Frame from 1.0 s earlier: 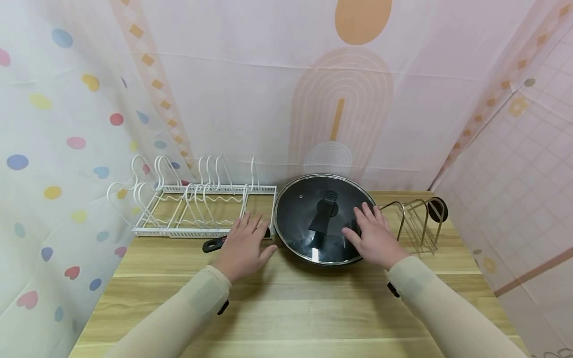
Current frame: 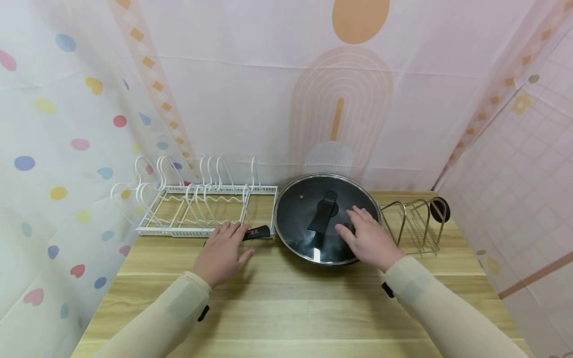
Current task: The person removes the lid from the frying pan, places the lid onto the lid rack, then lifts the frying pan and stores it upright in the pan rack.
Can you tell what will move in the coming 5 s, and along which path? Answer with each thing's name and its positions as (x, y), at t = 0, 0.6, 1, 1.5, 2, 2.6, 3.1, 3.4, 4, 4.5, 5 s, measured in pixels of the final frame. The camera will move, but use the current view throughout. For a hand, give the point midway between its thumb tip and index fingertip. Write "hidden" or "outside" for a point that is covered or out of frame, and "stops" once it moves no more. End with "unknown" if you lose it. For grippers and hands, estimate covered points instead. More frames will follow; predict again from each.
right hand: (329, 217) (315, 209) (301, 210) (300, 208) (301, 207) (306, 203) (311, 208) (302, 208) stops

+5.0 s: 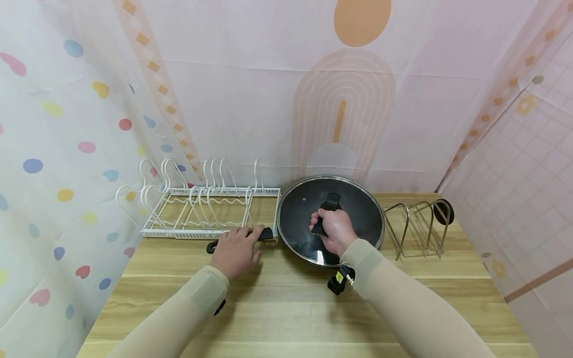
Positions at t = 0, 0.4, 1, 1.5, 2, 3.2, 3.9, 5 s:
glass pan lid with black handle: (331, 221) (331, 220) (331, 219) (334, 218) (335, 216) (345, 208) (352, 205) (375, 202)
right hand: (306, 208) (306, 209) (308, 208) (311, 207) (312, 205) (323, 196) (330, 194) (349, 191)

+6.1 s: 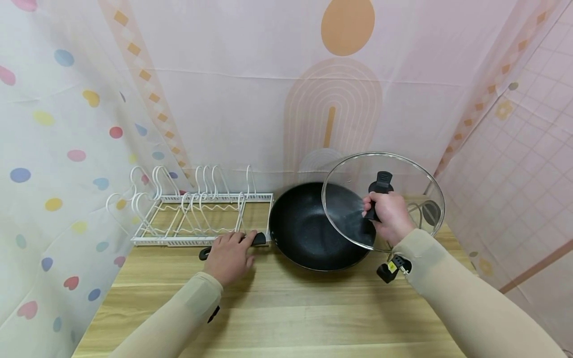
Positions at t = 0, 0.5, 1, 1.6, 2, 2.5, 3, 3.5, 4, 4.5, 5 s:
glass pan lid with black handle: (383, 202) (397, 201) (410, 201) (420, 200) (427, 199) (438, 199) (447, 197) (455, 194) (461, 191) (467, 188) (472, 186)
right hand: (356, 192) (369, 190) (382, 189) (390, 189) (395, 189) (403, 190) (411, 189) (413, 189) (417, 188) (421, 187) (424, 186)

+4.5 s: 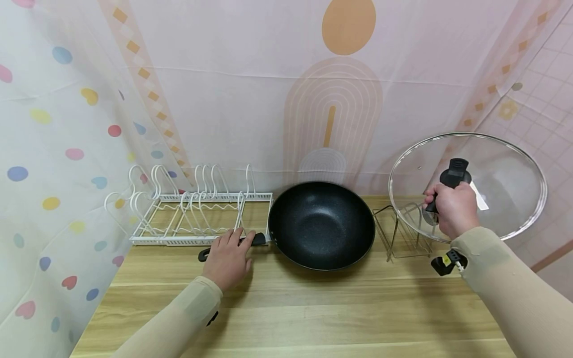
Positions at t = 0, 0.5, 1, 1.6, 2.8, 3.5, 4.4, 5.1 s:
left hand: (241, 244) (241, 244) (241, 243) (266, 239) (333, 229) (366, 230) (383, 229) (386, 228)

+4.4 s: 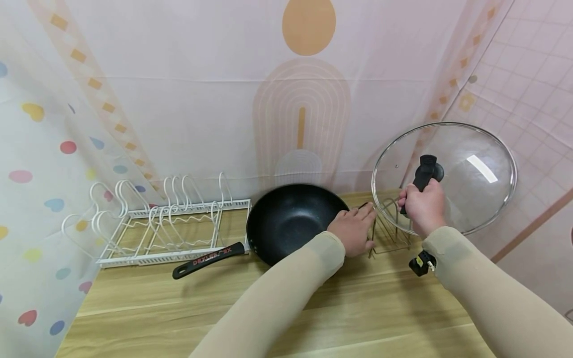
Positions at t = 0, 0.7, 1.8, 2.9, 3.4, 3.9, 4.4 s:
glass pan lid with black handle: (444, 179) (444, 180) (439, 182) (433, 188) (431, 191) (426, 193) (423, 195)
right hand: (396, 182) (396, 183) (393, 186) (400, 188) (397, 190) (382, 197) (382, 198)

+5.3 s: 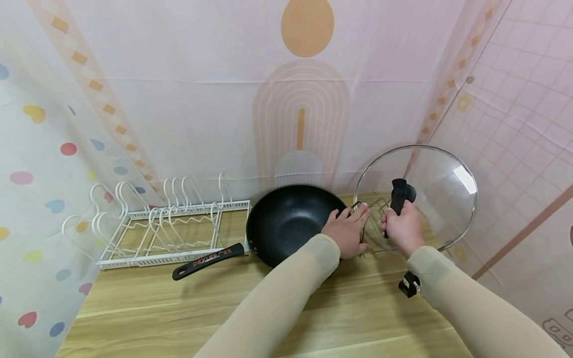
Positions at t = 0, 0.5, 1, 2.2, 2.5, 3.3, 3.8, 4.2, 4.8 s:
glass pan lid with black handle: (415, 199) (413, 200) (411, 201) (404, 202) stops
right hand: (376, 204) (372, 208) (372, 205) (363, 206) (364, 204) (359, 211) stops

